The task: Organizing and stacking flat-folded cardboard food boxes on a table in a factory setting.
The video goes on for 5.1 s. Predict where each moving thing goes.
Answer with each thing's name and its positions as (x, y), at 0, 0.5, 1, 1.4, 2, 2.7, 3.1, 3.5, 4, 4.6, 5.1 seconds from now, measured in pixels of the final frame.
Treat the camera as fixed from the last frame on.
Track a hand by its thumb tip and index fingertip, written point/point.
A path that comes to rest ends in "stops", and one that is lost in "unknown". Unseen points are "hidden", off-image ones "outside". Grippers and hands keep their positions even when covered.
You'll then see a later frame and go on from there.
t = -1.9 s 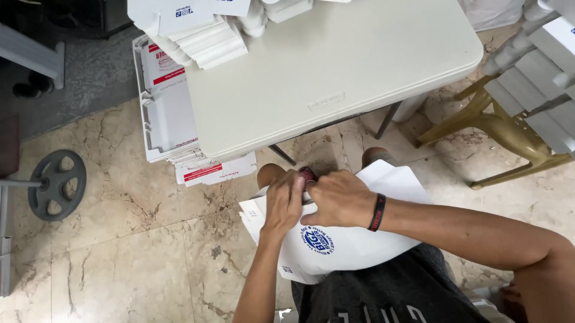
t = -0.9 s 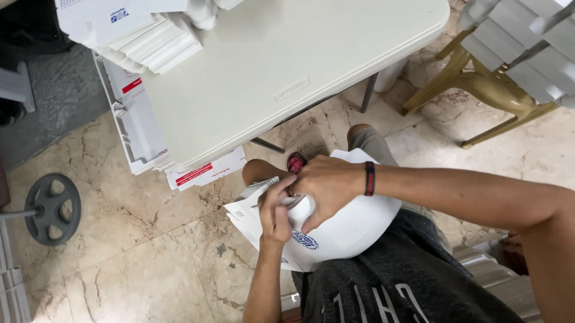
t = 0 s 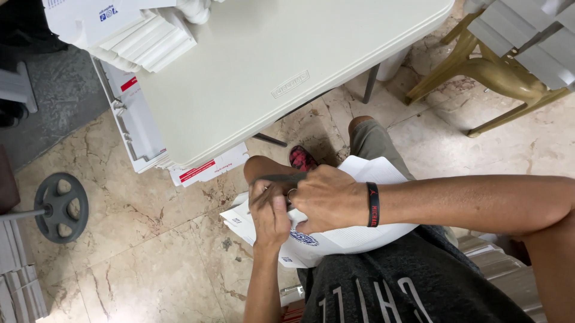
bundle of flat white burger boxes: (322, 240) (314, 237) (327, 224) (332, 226) (338, 219) (334, 219) (332, 219) (331, 220) (331, 218) stops
left hand: (275, 195)/(294, 196) (271, 200)/(285, 214) (276, 199)/(291, 209) (272, 205)/(292, 215) stops
right hand: (298, 225)/(315, 209) (312, 235)/(308, 200) (402, 226)/(378, 209) (403, 226)/(380, 215) (384, 193)/(359, 167) (392, 217)/(362, 197) (390, 222)/(361, 200) (388, 225)/(358, 200) (388, 220)/(359, 198) (390, 242)/(355, 201) (385, 233)/(355, 200)

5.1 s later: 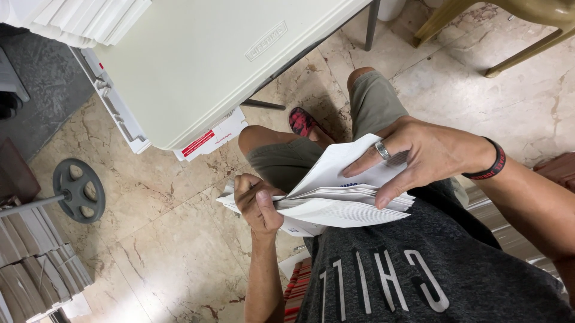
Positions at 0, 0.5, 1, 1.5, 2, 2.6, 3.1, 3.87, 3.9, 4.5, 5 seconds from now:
right hand: (382, 210)/(347, 176) (379, 218)/(347, 170) (375, 208)/(347, 171) (369, 221)/(337, 164) (367, 200)/(341, 165) (361, 211)/(336, 172) (340, 173)/(329, 169) (361, 208)/(334, 175) (361, 208)/(334, 176) (356, 224)/(329, 180) (355, 208)/(329, 179)

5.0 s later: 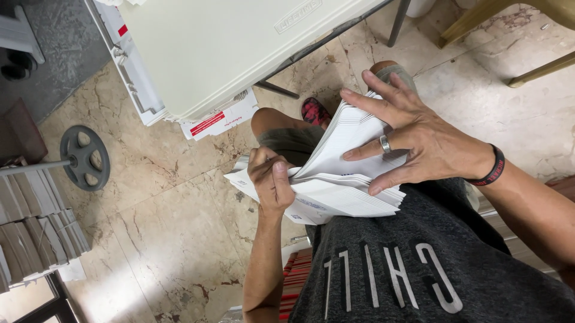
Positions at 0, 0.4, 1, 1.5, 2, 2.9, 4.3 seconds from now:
bundle of flat white burger boxes: (323, 177) (321, 178) (321, 179) (319, 178) (323, 169) (332, 166) (325, 169)
left hand: (279, 162)/(295, 171) (279, 162)/(296, 170) (279, 162)/(295, 169) (278, 157)/(293, 169) (281, 144)/(290, 159) (285, 133)/(291, 153) (284, 139)/(292, 154)
right hand: (371, 192)/(349, 160) (362, 163)/(338, 164) (366, 195)/(344, 163) (360, 208)/(338, 162) (360, 169)/(341, 148) (359, 173)/(340, 140) (354, 178)/(334, 151)

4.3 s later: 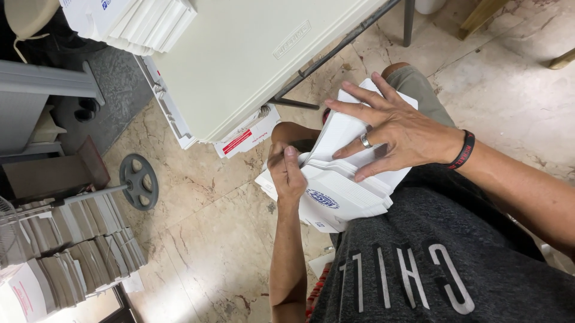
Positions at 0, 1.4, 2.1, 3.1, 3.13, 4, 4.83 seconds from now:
right hand: (358, 181)/(336, 157) (348, 174)/(328, 166) (352, 187)/(332, 167) (347, 191)/(326, 169) (347, 191)/(326, 169) (343, 203)/(323, 175) (345, 192)/(327, 175)

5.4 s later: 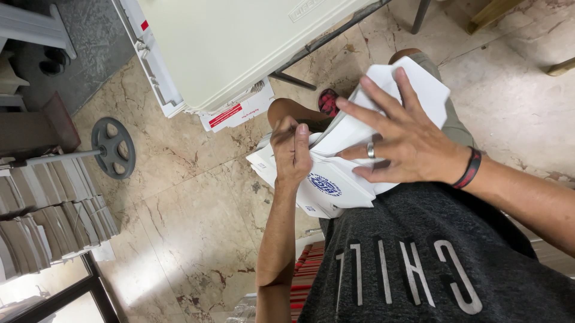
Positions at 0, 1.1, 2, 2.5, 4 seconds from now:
bundle of flat white burger boxes: (334, 160) (333, 161) (369, 138) (354, 142) (363, 108)
few flat white burger boxes: hidden hidden (322, 173) (325, 146) outside
left hand: (302, 127)/(308, 145) (303, 129)/(309, 147) (325, 98)/(326, 119) (398, 70)/(397, 80) outside
right hand: (352, 173)/(335, 156) (353, 187)/(334, 160) (355, 159)/(349, 130) (405, 111)/(409, 70) (382, 115)/(399, 68)

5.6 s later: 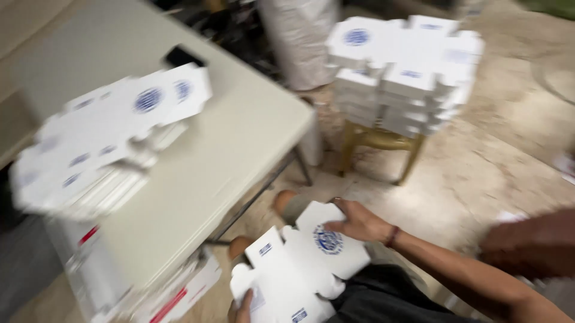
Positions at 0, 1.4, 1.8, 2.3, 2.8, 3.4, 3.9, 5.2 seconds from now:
bundle of flat white burger boxes: (296, 267) (211, 197) stops
second bundle of flat white burger boxes: (121, 136) (121, 136) (83, 138) (73, 140) (88, 138) (143, 172) (153, 177) (297, 282)
left hand: (250, 294)/(246, 296) (43, 179)/(31, 196) (62, 186)/(31, 202) (61, 187)/(36, 197) (53, 220)/(44, 203) (104, 239)/(58, 217) (115, 221)/(93, 219) (252, 322)/(252, 310)
right hand: (325, 228)/(327, 209) (165, 85)/(171, 74) (152, 95)/(165, 85) (125, 83)/(131, 86) (210, 91)/(198, 82) (241, 113)/(226, 87) (241, 112)/(238, 101) (286, 241)/(308, 225)

